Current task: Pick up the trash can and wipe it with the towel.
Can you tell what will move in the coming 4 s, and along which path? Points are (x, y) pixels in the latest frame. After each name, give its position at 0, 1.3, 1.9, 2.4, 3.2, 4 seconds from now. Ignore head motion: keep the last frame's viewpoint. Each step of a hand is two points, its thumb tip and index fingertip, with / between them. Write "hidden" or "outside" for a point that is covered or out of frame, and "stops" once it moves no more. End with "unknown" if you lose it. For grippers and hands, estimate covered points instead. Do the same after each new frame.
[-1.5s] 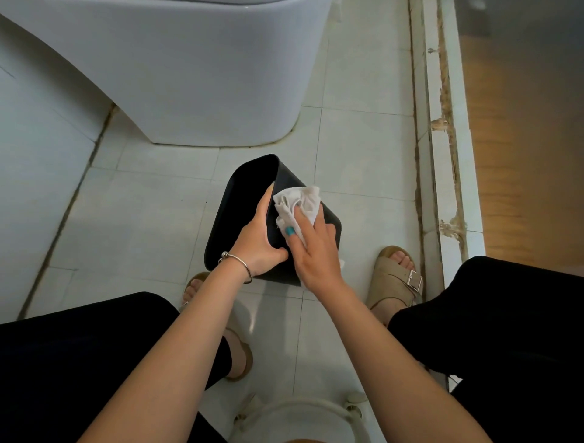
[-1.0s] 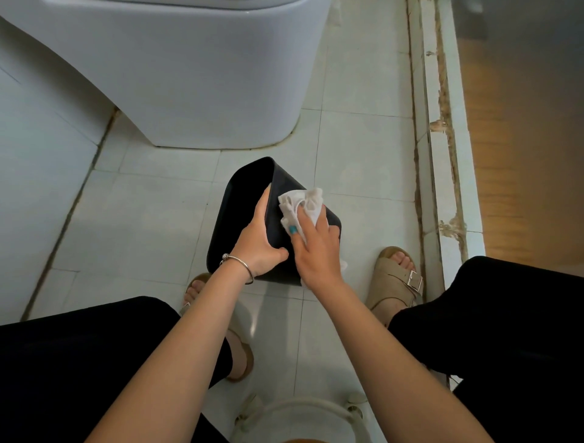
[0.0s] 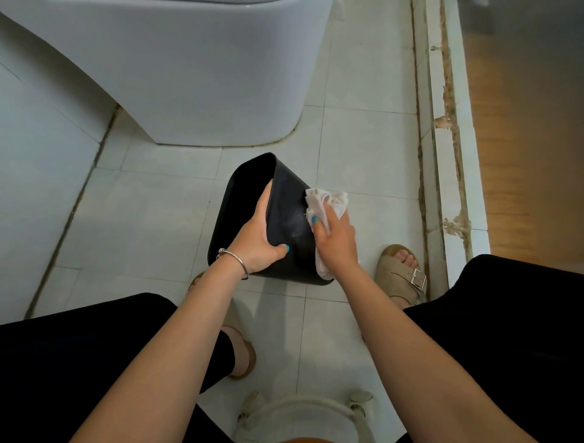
white towel: (327, 217) (311, 220) (301, 233) (311, 246) (308, 236) (323, 222)
right hand: (316, 217)/(323, 196) (306, 224)/(301, 195) (297, 241)/(287, 212) (302, 251)/(300, 221) (300, 241)/(296, 211) (317, 219)/(318, 193)

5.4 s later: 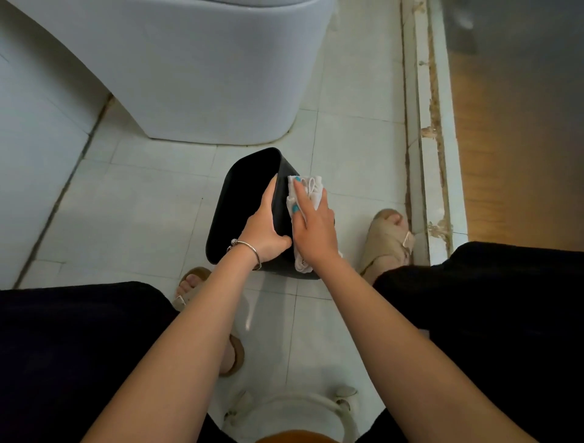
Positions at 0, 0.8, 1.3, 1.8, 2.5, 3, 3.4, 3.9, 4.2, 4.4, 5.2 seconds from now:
black plastic trash can: (270, 214) (276, 217) (269, 213) (267, 214) (270, 214) (267, 220) (264, 224) (262, 222) (265, 219) (268, 218) (265, 211)
white towel: (306, 208) (302, 204) (304, 207) (291, 206) (298, 222) (320, 228) (316, 229) (314, 228) (313, 229) (292, 219) (310, 216)
left hand: (291, 237)/(276, 174) (289, 238)/(268, 177) (292, 217)/(272, 176) (270, 195)/(264, 175) (275, 217)/(259, 177) (277, 250)/(261, 187) (270, 269)/(241, 203) (256, 261)/(229, 206) (256, 257)/(241, 202) (255, 257)/(241, 199) (260, 253)/(248, 191)
right hand: (299, 210)/(295, 178) (296, 209)/(293, 176) (299, 206)/(292, 177) (284, 211)/(278, 182) (294, 228)/(290, 197) (317, 223)/(319, 201) (313, 223)/(315, 201) (313, 221)/(314, 201) (311, 223)/(311, 201) (285, 224)/(284, 193) (302, 213)/(309, 188)

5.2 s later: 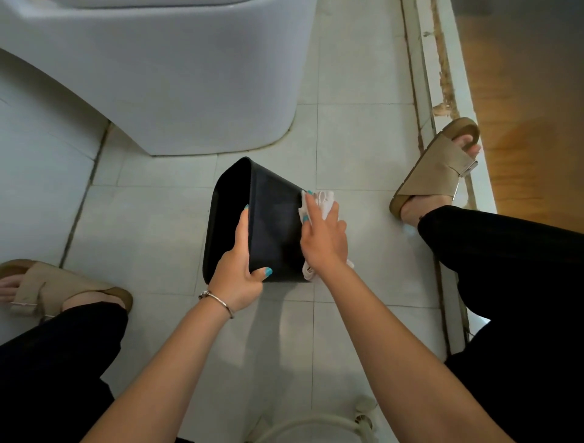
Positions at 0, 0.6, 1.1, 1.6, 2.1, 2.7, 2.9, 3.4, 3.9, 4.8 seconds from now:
black plastic trash can: (266, 223) (273, 219) (274, 215) (275, 211) (272, 213) (277, 210) (278, 209) (278, 205) (273, 208) (274, 211)
white towel: (318, 220) (329, 214) (300, 171) (345, 214) (311, 196) (278, 190) (286, 194) (330, 225) (303, 217) (288, 235)
left hand: (267, 267)/(246, 204) (274, 265)/(253, 200) (286, 263)/(271, 198) (286, 264)/(280, 196) (274, 261)/(264, 195) (275, 253)/(262, 196) (276, 255)/(263, 191) (276, 253)/(272, 188) (272, 253)/(258, 188) (279, 256)/(256, 194)
right hand: (308, 217)/(312, 191) (324, 202)/(322, 181) (295, 166)/(289, 134) (343, 200)/(342, 184) (307, 195)/(303, 164) (270, 200)/(266, 159) (279, 203)/(275, 168) (322, 224)/(331, 198) (296, 227)/(291, 192) (285, 250)/(270, 221)

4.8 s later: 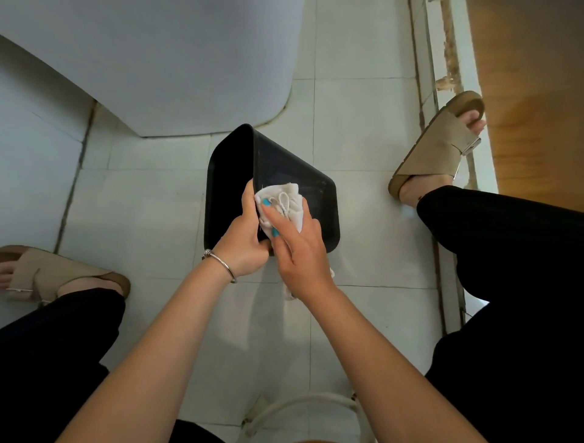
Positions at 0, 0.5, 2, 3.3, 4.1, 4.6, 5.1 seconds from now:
white towel: (284, 217) (338, 225) (287, 213) (307, 209) (310, 210) (322, 226) (300, 226)
left hand: (275, 240)/(250, 175) (274, 242)/(255, 179) (271, 247)/(246, 186) (270, 245)/(246, 184) (264, 250)/(240, 191) (262, 246)/(243, 185) (274, 245)/(250, 183)
right hand: (281, 234)/(264, 204) (330, 220)/(334, 200) (283, 188)/(309, 152) (295, 195)/(307, 164) (306, 190)/(315, 166) (317, 210)/(327, 184) (294, 213)/(300, 180)

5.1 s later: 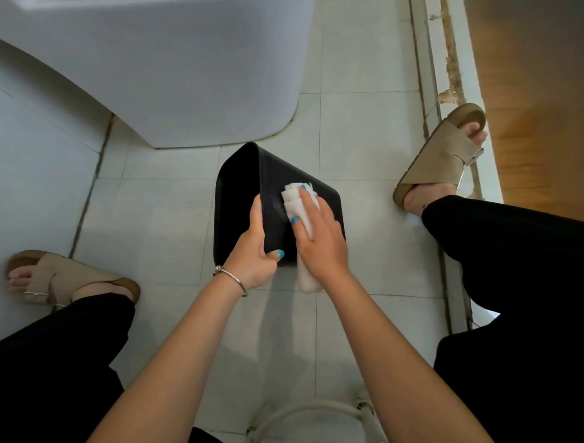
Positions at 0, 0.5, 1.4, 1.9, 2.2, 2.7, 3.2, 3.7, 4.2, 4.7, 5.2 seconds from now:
black plastic trash can: (275, 208) (273, 213) (267, 209) (262, 222) (263, 222) (265, 225) (262, 218) (265, 219) (262, 218) (264, 215) (261, 213)
white towel: (306, 233) (291, 244) (314, 259) (312, 255) (326, 254) (274, 249) (324, 237) (263, 229) (323, 224) (267, 205) (319, 212)
left hand: (280, 251)/(259, 191) (279, 254)/(253, 195) (272, 250)/(255, 188) (260, 262)/(235, 207) (262, 262)/(237, 206) (262, 266)/(233, 213) (260, 261)/(236, 206) (264, 259)/(237, 202) (259, 263)/(236, 208) (264, 262)/(236, 202) (258, 258)/(237, 200)
right hand: (300, 220)/(306, 188) (282, 235)/(280, 200) (307, 243)/(315, 214) (304, 245)/(307, 213) (317, 238)/(325, 213) (263, 245)/(255, 210) (318, 222)/(326, 199) (253, 219)/(252, 185) (318, 208)/(323, 183) (253, 183)/(258, 154) (314, 189)/(321, 167)

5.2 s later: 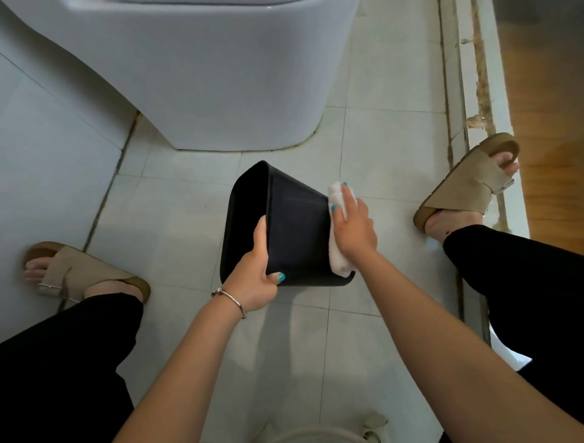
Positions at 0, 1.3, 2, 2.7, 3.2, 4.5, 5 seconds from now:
black plastic trash can: (285, 227) (281, 228) (286, 227) (286, 229) (291, 231) (264, 231) (260, 248)
white towel: (340, 229) (342, 223) (301, 209) (325, 275) (328, 276) (330, 270) (314, 292)
left hand: (278, 273)/(263, 212) (277, 274)/(264, 209) (286, 272)/(272, 207) (286, 274)/(269, 210) (293, 162)/(288, 179) (279, 219)/(279, 207) (265, 256)/(260, 257)
right hand: (338, 206)/(346, 184) (334, 193)/(337, 179) (295, 185)/(303, 154) (317, 258)/(324, 226) (322, 259)/(331, 228) (326, 249)/(334, 213) (300, 279)/(302, 242)

